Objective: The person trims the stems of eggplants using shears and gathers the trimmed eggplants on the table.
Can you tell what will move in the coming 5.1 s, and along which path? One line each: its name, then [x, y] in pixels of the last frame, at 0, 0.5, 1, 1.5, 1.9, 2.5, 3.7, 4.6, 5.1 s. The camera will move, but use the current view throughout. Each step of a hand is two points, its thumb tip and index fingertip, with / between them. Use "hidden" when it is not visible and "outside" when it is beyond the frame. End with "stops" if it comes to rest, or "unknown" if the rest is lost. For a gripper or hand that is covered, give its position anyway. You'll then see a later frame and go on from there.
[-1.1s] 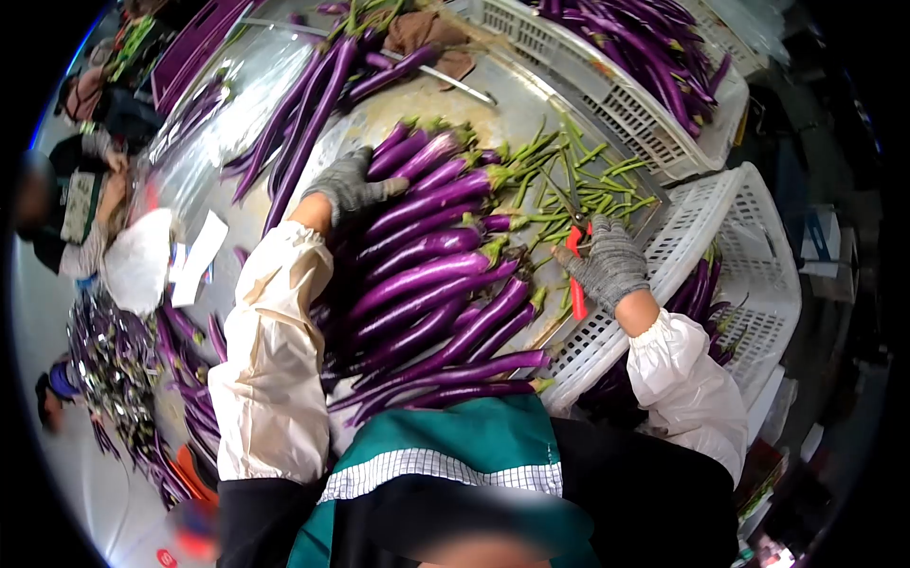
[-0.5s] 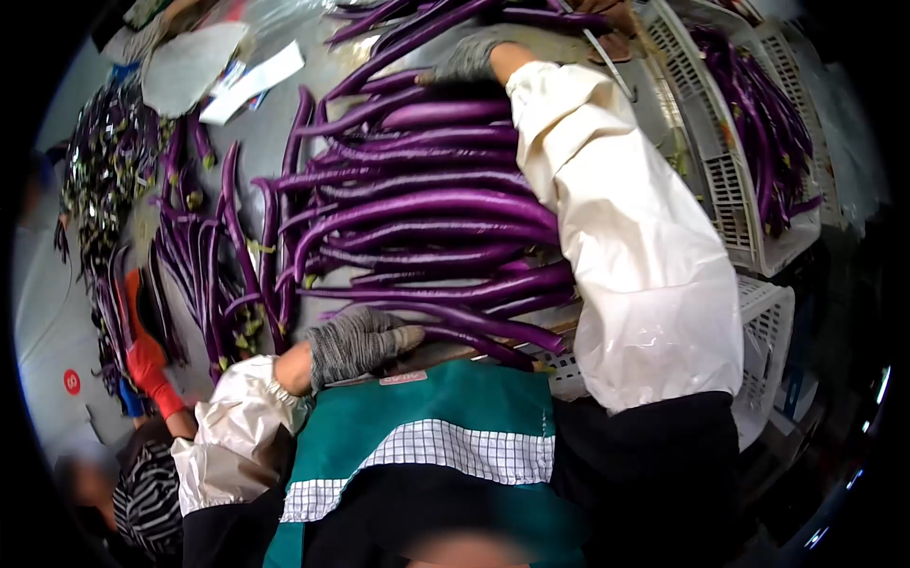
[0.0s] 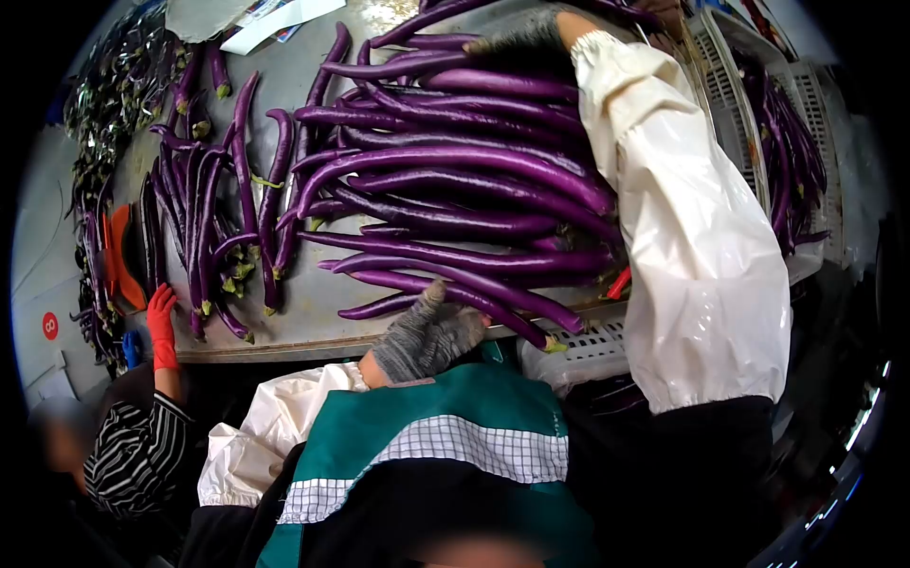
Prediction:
large bunch of trimmed purple eggplants: [455, 192] [447, 182] [347, 113] [176, 195] [178, 193] [171, 162] stops
red-handled shears: [619, 281] [619, 281] [619, 281] [619, 281] [619, 281] [619, 281] [706, 237] [735, 387] [678, 329]
small bunch of long-stemmed eggplants: outside outside outside outside outside outside [509, 72] [529, 75] [554, 74]
curved purple eggplant: hidden hidden hidden hidden hidden hidden hidden [499, 91] [528, 135]
left hand: [432, 281]/[469, 285] [450, 256]/[477, 245] [267, 232]/[300, 174] [119, 219]/[130, 210] [126, 167]/[124, 163] outside [518, 96]/[546, 42] [595, 109]/[622, 85] [580, 168]/[619, 149]
right hand: [474, 70]/[486, 69] [491, 103]/[490, 113] [401, 115]/[417, 142] [138, 178]/[153, 179] [164, 249]/[192, 214] [655, 269]/[696, 256] [617, 260]/[661, 250] [624, 395]/[643, 330] [585, 336]/[598, 308]

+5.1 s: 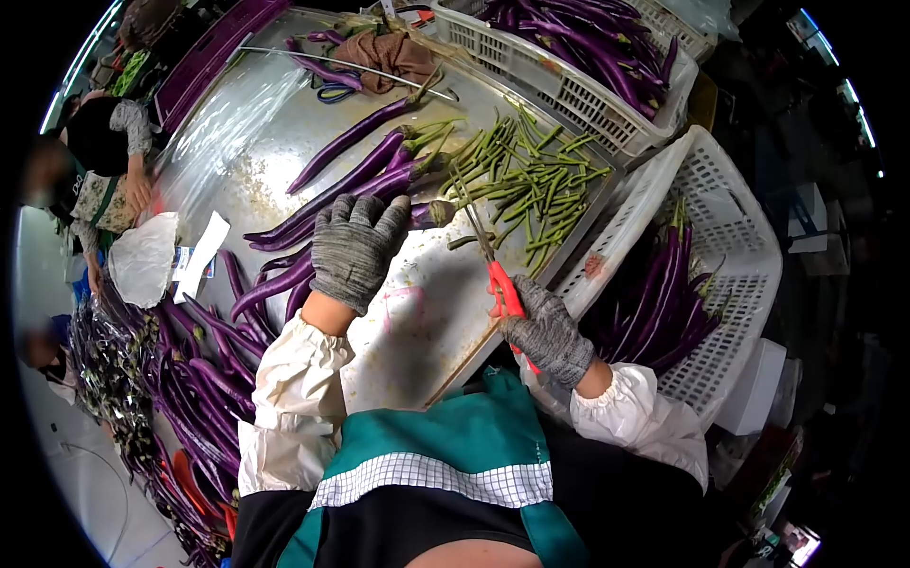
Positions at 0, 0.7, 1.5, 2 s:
red-handled shears: [493, 267] [488, 258] [496, 257] [485, 251]
curved purple eggplant: [348, 244] [356, 248] [337, 227] [336, 231]
left hand: [396, 230]/[401, 199] [408, 247]/[408, 216] [378, 203]/[364, 185] [371, 218]/[363, 194]
right hand: [500, 320]/[497, 295] [499, 307]/[499, 280] [497, 290]/[490, 269] [491, 291]/[487, 269]

